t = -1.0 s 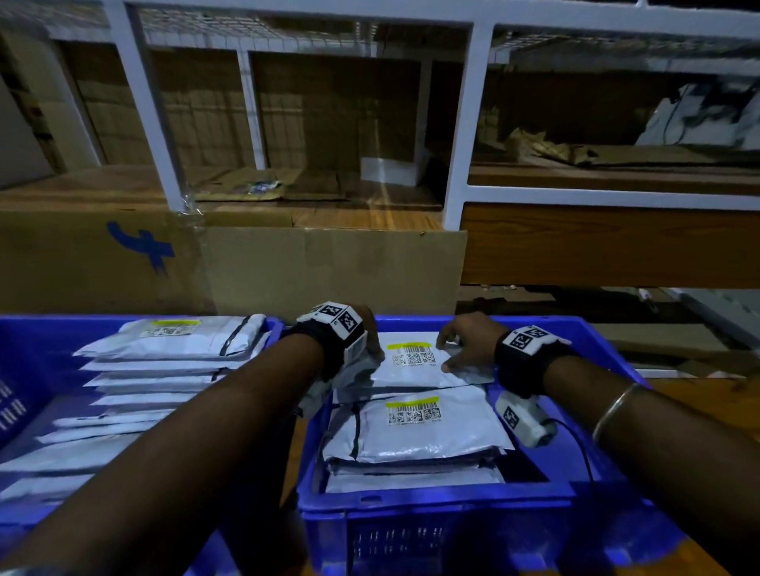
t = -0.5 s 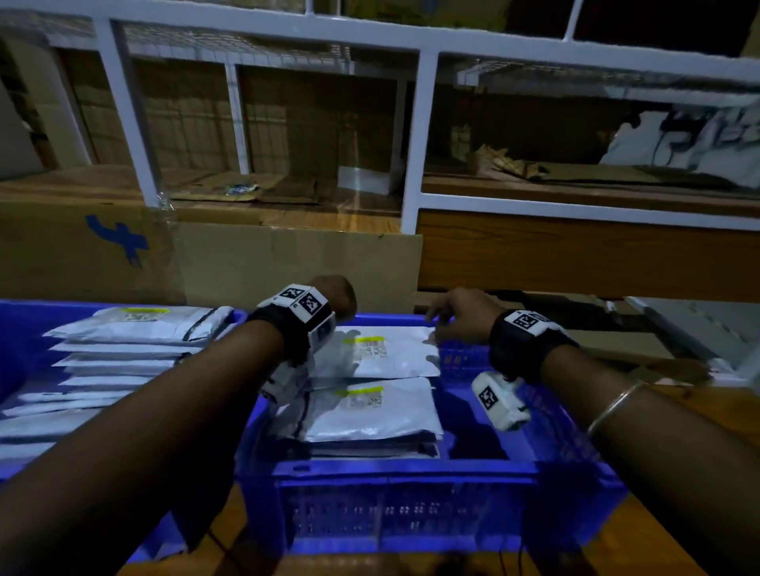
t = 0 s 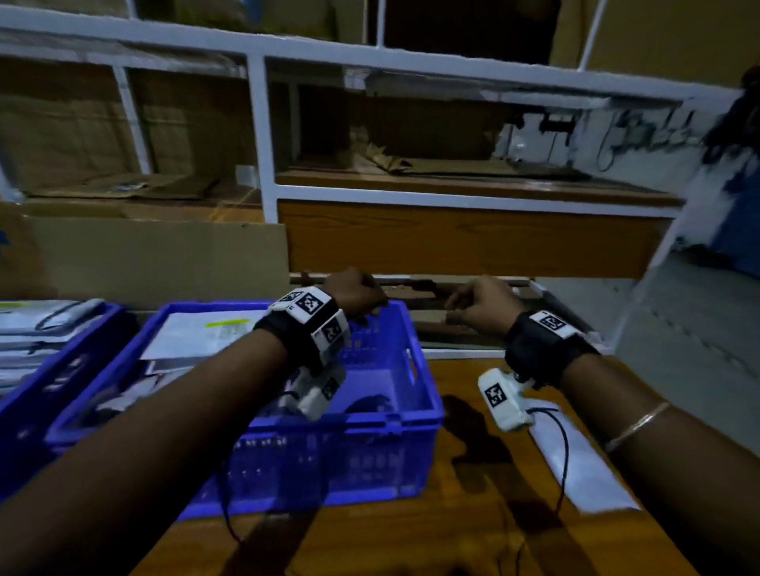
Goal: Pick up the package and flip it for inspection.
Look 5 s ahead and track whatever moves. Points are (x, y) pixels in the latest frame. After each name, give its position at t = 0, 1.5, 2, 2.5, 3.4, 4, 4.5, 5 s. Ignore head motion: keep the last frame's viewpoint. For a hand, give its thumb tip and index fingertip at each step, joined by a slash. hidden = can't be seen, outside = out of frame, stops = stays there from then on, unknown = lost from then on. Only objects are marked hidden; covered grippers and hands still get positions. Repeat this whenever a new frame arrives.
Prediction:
white mailer package with barcode label: (578, 457) (568, 442) (534, 465) (555, 488) (596, 398) (403, 325) (210, 332) (176, 373)
left hand: (384, 297)/(385, 305) (534, 427)/(533, 443) (502, 465)/(488, 462) (500, 479)/(465, 452) (533, 391)/(525, 393) (330, 325)/(320, 325) (154, 345)/(135, 344) (140, 370)/(148, 360)
right hand: (445, 318)/(449, 315) (571, 443)/(573, 429) (570, 499)/(541, 473) (587, 485)/(592, 461) (620, 394)/(612, 377) (445, 318)/(439, 298) (292, 320)/(291, 312) (247, 359)/(260, 340)

